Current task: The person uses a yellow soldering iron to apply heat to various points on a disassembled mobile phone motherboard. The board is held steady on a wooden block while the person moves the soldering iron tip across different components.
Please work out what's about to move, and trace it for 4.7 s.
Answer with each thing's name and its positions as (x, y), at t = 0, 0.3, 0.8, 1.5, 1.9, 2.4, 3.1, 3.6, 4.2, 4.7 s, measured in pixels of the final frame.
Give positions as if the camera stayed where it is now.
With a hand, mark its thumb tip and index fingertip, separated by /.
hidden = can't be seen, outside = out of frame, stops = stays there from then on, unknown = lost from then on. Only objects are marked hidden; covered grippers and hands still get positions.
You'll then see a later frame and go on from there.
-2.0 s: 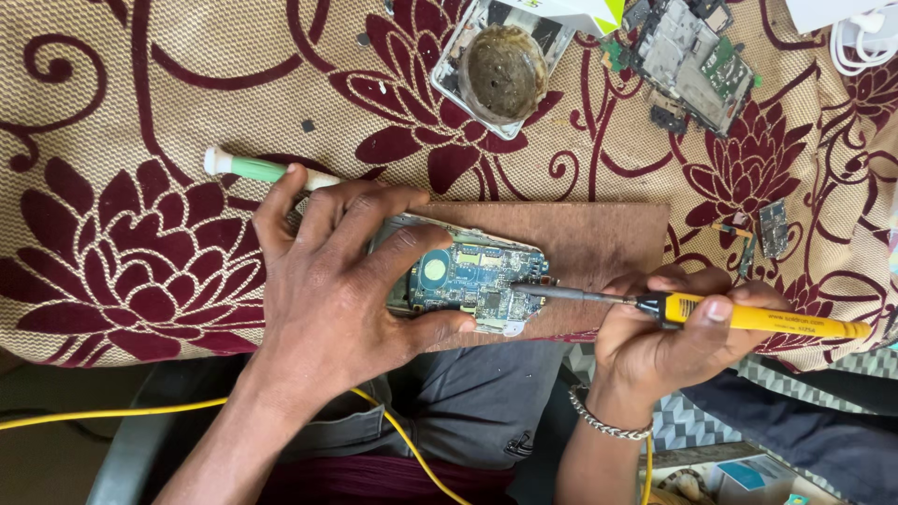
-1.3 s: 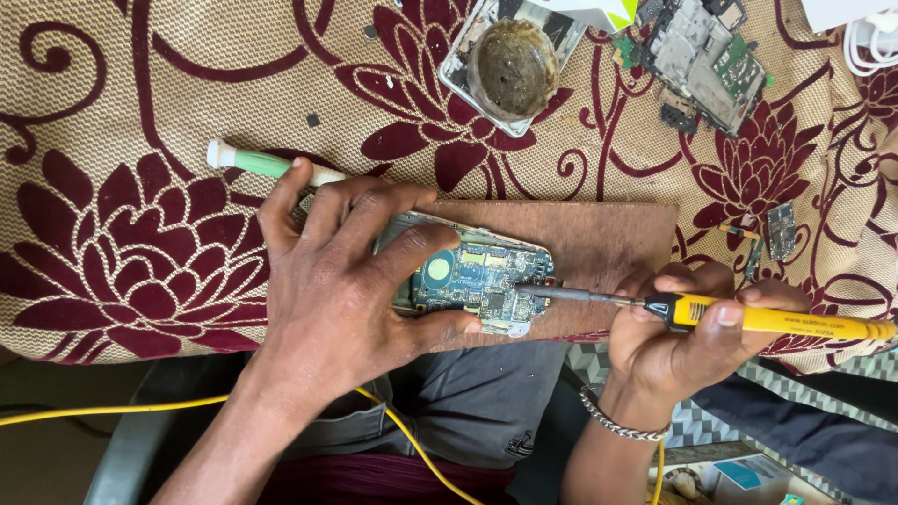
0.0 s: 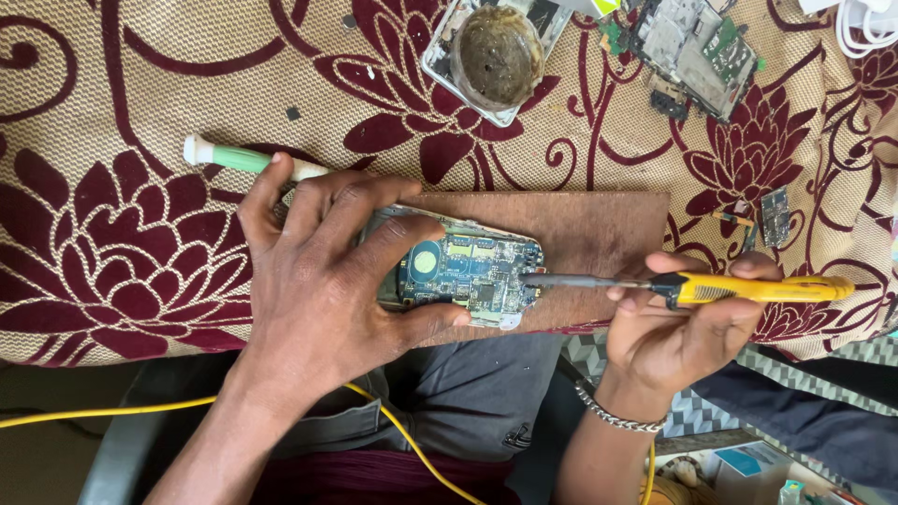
yellow soldering iron: (693, 289) (684, 289) (685, 296) (686, 305) (685, 342) (680, 303) (686, 286) stops
right hand: (748, 308)/(729, 278) (740, 299)/(719, 274) (726, 306)/(730, 278) (714, 301)/(731, 293) (720, 328)/(737, 329) (719, 299)/(719, 293) (731, 304)/(722, 273) (736, 299)/(723, 273) (737, 299)/(718, 275) (732, 298)/(722, 281)

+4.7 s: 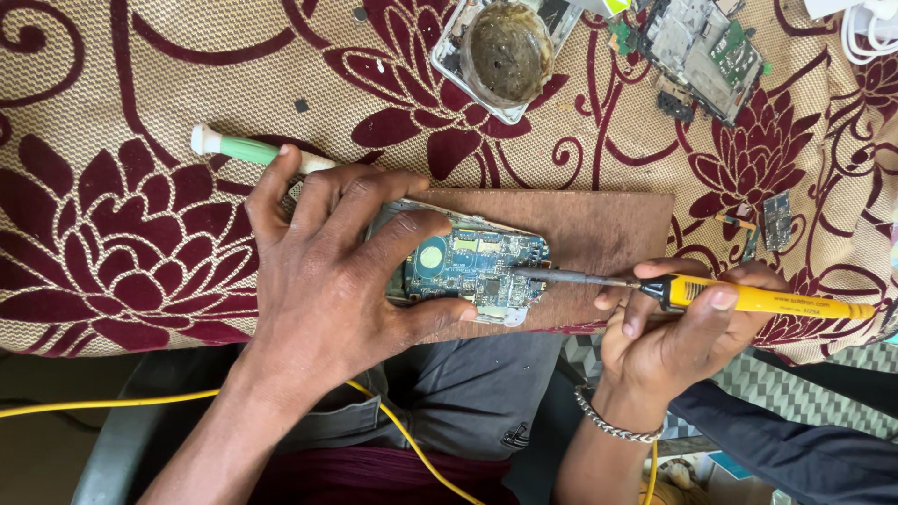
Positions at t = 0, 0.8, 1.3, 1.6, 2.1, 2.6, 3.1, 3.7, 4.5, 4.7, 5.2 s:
yellow soldering iron: (692, 292) (690, 286) (685, 286) (682, 285) (681, 295) (675, 298) (689, 305) (679, 300) (677, 302) (676, 304) (673, 314)
right hand: (740, 299)/(729, 282) (737, 284)/(726, 275) (729, 279)/(724, 271) (725, 280)/(722, 265) (726, 282)/(712, 290) (712, 275)/(704, 302) (753, 299)/(702, 297) (730, 283)/(705, 296) (725, 281)/(703, 300) (723, 282)/(701, 301) (725, 299)/(700, 305)

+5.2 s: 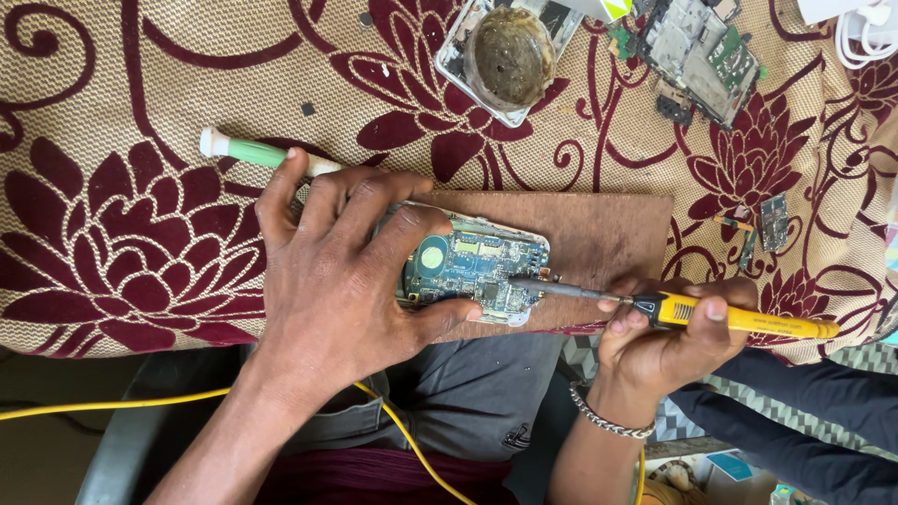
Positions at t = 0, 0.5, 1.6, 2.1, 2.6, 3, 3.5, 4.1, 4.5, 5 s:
yellow soldering iron: (675, 310) (680, 304) (668, 297) (664, 316) (676, 318) (669, 310) (669, 307) (667, 307) (671, 292) (675, 280)
right hand: (727, 295)/(702, 301) (735, 299)/(701, 297) (713, 307)/(695, 290) (657, 319)/(692, 310) (706, 323)/(707, 306) (706, 322)/(695, 302) (712, 317)/(695, 299) (714, 309)/(694, 296) (727, 292)/(698, 287) (736, 285)/(700, 276)

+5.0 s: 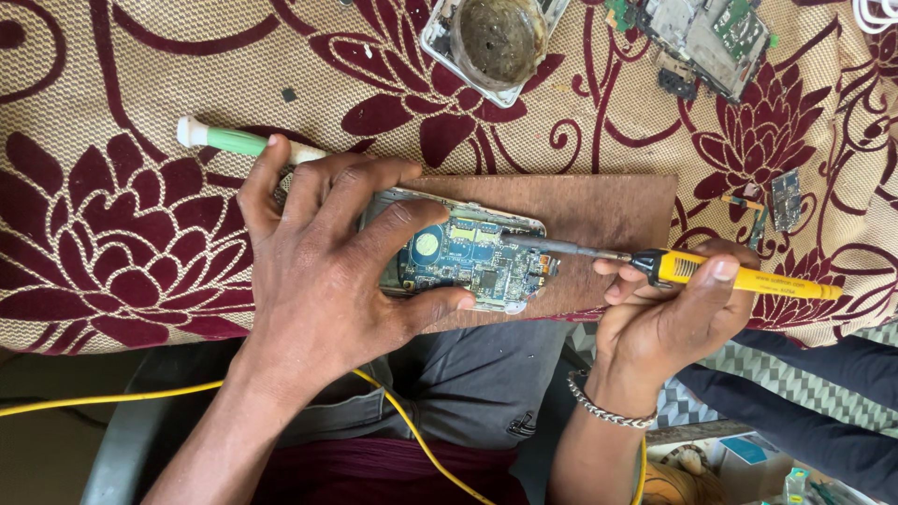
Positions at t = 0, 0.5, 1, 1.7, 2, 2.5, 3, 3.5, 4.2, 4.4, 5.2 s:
yellow soldering iron: (675, 267) (676, 267) (673, 269) (674, 272) (676, 272) (674, 276) (667, 286) (672, 279) (663, 275) (660, 271) (621, 268)
left hand: (469, 318)/(435, 225) (469, 315)/(436, 227) (470, 314)/(433, 225) (470, 314)/(435, 223) (471, 314)/(436, 224) (468, 310)/(437, 222) (466, 310)/(434, 223) (465, 309)/(434, 220) (474, 311)/(437, 219) (475, 314)/(442, 221) outside/(614, 481)
right hand: (737, 270)/(702, 262) (742, 271)/(702, 259) (740, 273)/(698, 263) (744, 274)/(697, 263) (748, 277)/(702, 266) (742, 278)/(697, 275) (728, 287)/(691, 284) (738, 290)/(700, 276) (724, 284)/(693, 270) (715, 273)/(686, 263) (650, 264)/(635, 253)

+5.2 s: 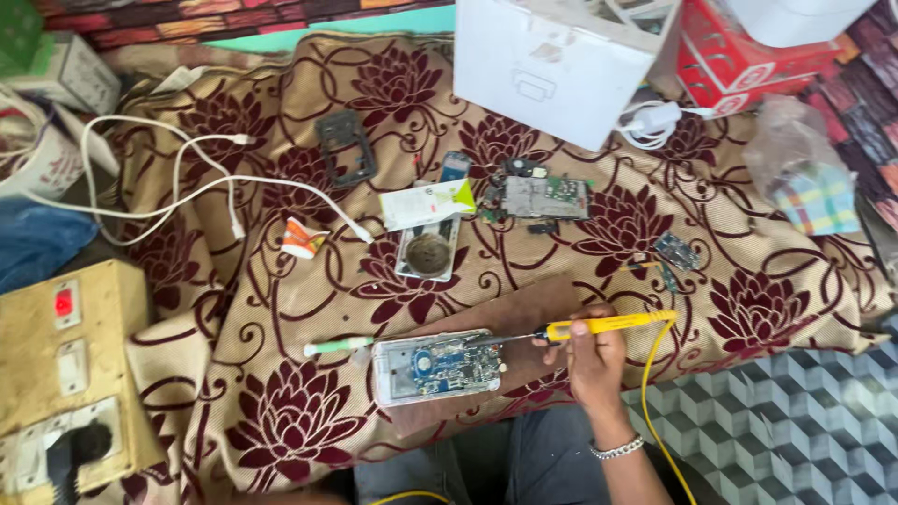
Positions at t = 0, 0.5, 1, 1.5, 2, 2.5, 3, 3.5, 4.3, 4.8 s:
left hand: (444, 415)/(413, 365) (362, 313)/(343, 301) (355, 354)/(328, 350) (450, 412)/(408, 349) (452, 423)/(412, 358) (455, 416)/(426, 360) stops
right hand: (581, 319)/(576, 317) (593, 328)/(591, 325) (592, 323)/(589, 320) (577, 309)/(571, 310) (591, 298)/(580, 304) stops

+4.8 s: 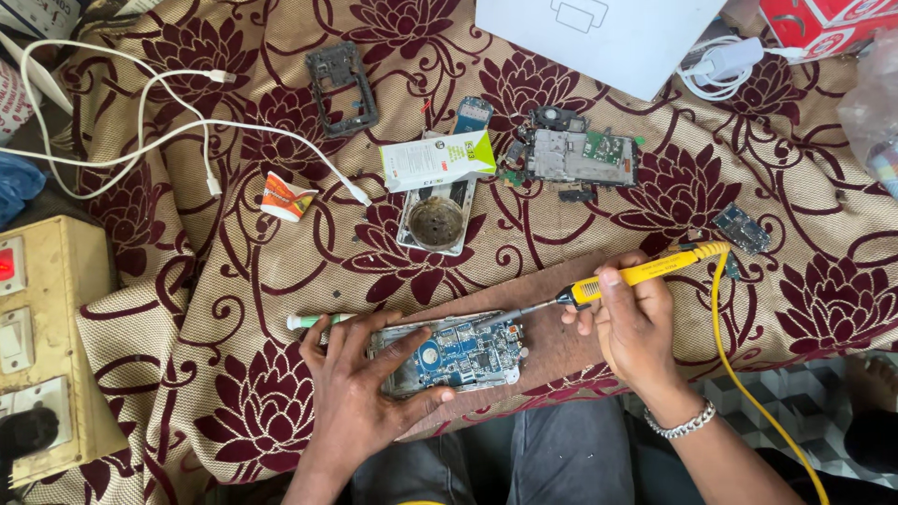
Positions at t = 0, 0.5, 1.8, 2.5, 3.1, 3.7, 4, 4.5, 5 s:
yellow soldering iron: (593, 289) (592, 289) (613, 288) (840, 464) (698, 385) (608, 290) stops
right hand: (611, 271)/(605, 276) (610, 273)/(603, 279) (601, 308)/(598, 282) (793, 395)/(810, 371) (766, 379)/(706, 332) (646, 276)/(620, 274) stops

